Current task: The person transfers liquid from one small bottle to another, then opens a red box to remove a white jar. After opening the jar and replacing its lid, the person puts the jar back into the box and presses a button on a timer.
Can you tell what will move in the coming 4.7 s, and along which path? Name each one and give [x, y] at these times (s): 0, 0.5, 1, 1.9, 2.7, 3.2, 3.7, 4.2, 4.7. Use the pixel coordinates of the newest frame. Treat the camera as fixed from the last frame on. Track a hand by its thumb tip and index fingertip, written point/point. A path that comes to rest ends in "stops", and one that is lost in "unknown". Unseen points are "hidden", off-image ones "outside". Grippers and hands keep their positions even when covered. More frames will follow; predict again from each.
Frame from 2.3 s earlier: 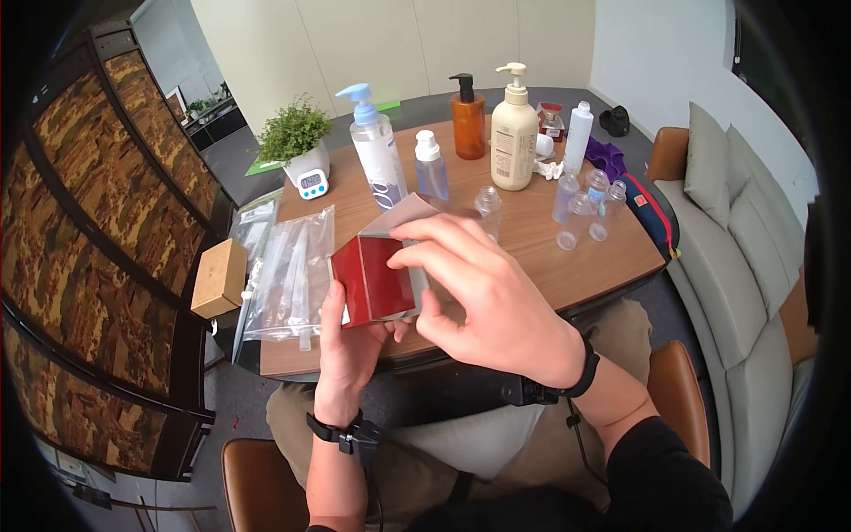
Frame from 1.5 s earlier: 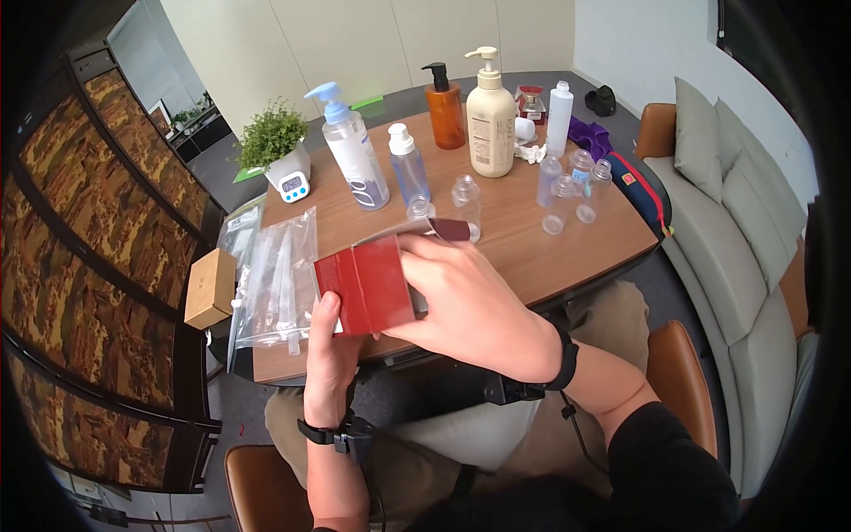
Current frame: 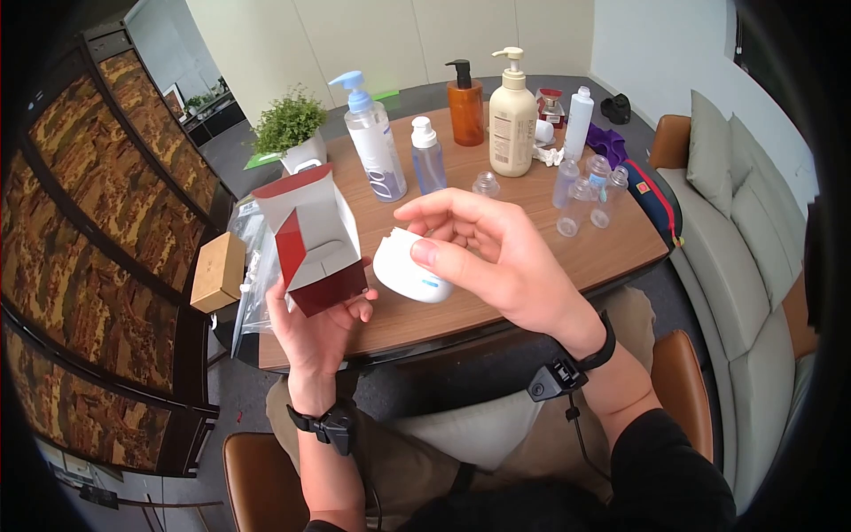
red cardboard box: [319, 255] [307, 263] [316, 254] [351, 249] [319, 253] stops
white cream jar: [414, 267] [399, 308] [389, 315] [388, 316] [384, 318] [391, 317] [383, 309] [364, 297] [364, 313]
round white jar lid: [403, 235] [394, 306] [385, 313] [385, 316] [382, 315] [390, 315] [395, 319] [397, 254] [419, 269]
left hand: [265, 273]/[338, 244] [257, 278]/[306, 242] [270, 270]/[310, 257] [339, 282]/[334, 253] [400, 341]/[362, 279] [402, 334]/[389, 293] [392, 336]/[387, 287] [378, 324]/[348, 269] [385, 347]/[341, 276]
right hand: [410, 250]/[400, 221] [389, 331]/[381, 282] [384, 333]/[374, 284] [395, 339]/[372, 290] [411, 321]/[400, 307] [410, 328]/[409, 314] [413, 327]/[412, 319] [411, 272]/[415, 268] [435, 278]/[400, 271]

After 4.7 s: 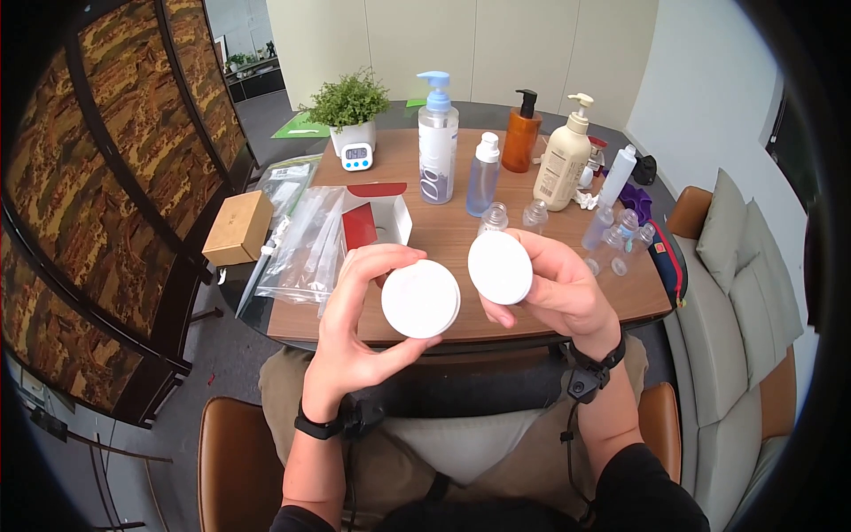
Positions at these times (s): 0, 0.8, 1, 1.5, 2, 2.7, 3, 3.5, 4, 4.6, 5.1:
white cream jar: [420, 299] [487, 501] [496, 499] [442, 364] [426, 287] [429, 291] [425, 289] [425, 294] [422, 286] [434, 301] [473, 234]
round white jar lid: [500, 267] [510, 280] [510, 283] [506, 270] [445, 281] [433, 286] [418, 268] [411, 276] [411, 266] [429, 276] [474, 210]
left hand: [428, 338]/[410, 258] [475, 531]/[457, 531] [464, 528]/outside [455, 390]/[433, 313] [438, 320]/[421, 253] [446, 322]/[421, 262] [441, 311]/[410, 269] [433, 308]/[406, 275] [439, 313]/[403, 269] [434, 326]/[408, 285] [369, 260]/[321, 205]
right hand: [514, 278]/[479, 265] [555, 289]/[467, 257] [552, 293]/[464, 261] [534, 287]/[485, 262] [462, 298]/[469, 290] [458, 300]/[445, 285] [450, 316]/[434, 278] [442, 314]/[425, 276] [442, 307]/[423, 266] [455, 318]/[439, 274] [478, 265]/[490, 212]

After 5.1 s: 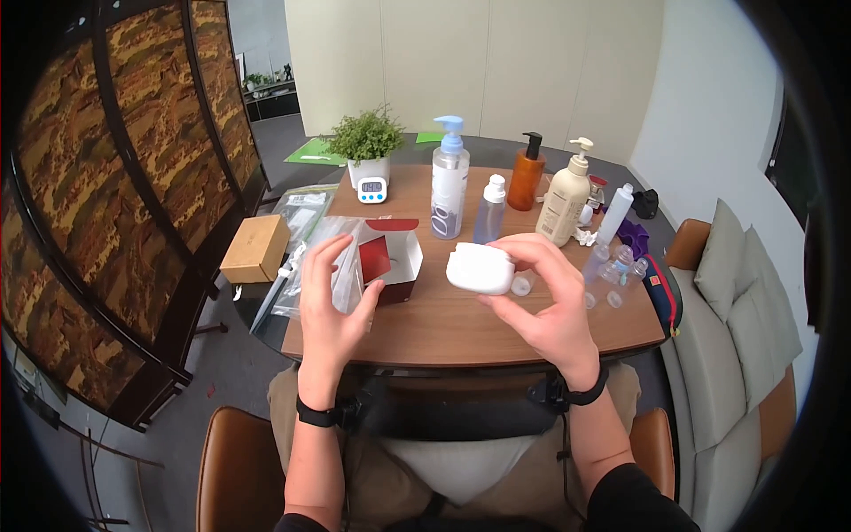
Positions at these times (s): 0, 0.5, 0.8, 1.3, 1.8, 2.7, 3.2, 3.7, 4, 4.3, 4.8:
red cardboard box: [390, 263] [394, 265] [417, 305] [423, 311] [422, 313] [398, 311] [405, 303] [404, 309] [399, 308] [399, 306] [418, 310]
white cream jar: [480, 269] [475, 278] [435, 289] [424, 305] [424, 306] [407, 315] [406, 309] hidden hidden hidden hidden
round white jar lid: [481, 247] [474, 257] [428, 274] [415, 293] [413, 296] [408, 311] [407, 305] hidden hidden hidden hidden
left hand: [385, 287]/[345, 235] [391, 276]/[364, 239] [383, 273]/[390, 261] [398, 286]/[400, 265] [399, 287]/[400, 266] [343, 279]/[366, 263] [365, 281]/[354, 258] [383, 294]/[379, 262] [380, 294]/[378, 270] [383, 289]/[377, 270] [401, 296]/[404, 287]
right hand: [483, 296]/[495, 250] [477, 305]/[486, 256] [440, 317]/[455, 276] [422, 334]/[434, 293] [418, 332]/[432, 295] [472, 296]/[481, 267] [426, 322]/[444, 273] [414, 342]/[436, 286] [416, 342]/[430, 312] [417, 339]/[419, 306] [426, 320]/[436, 272]

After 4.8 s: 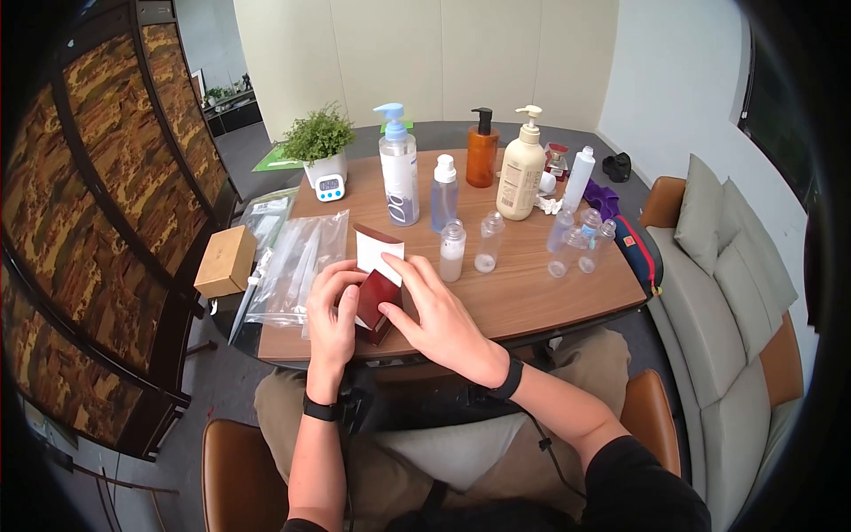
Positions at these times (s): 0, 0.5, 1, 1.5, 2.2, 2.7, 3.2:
red cardboard box: [376, 299] [361, 302] [359, 302] [362, 304] [365, 302] [363, 300] [341, 257]
left hand: [359, 287]/[362, 279] [337, 291]/[340, 264] [335, 288]/[343, 272] [342, 283]/[348, 273] [344, 295]/[350, 273] [294, 271]/[305, 274] [271, 276]/[286, 279]
right hand: [385, 309]/[389, 259] [373, 318]/[364, 291] [372, 321]/[360, 299] [371, 318]/[360, 297] [369, 334]/[364, 316] [365, 337]/[383, 322] [360, 341]/[363, 314]

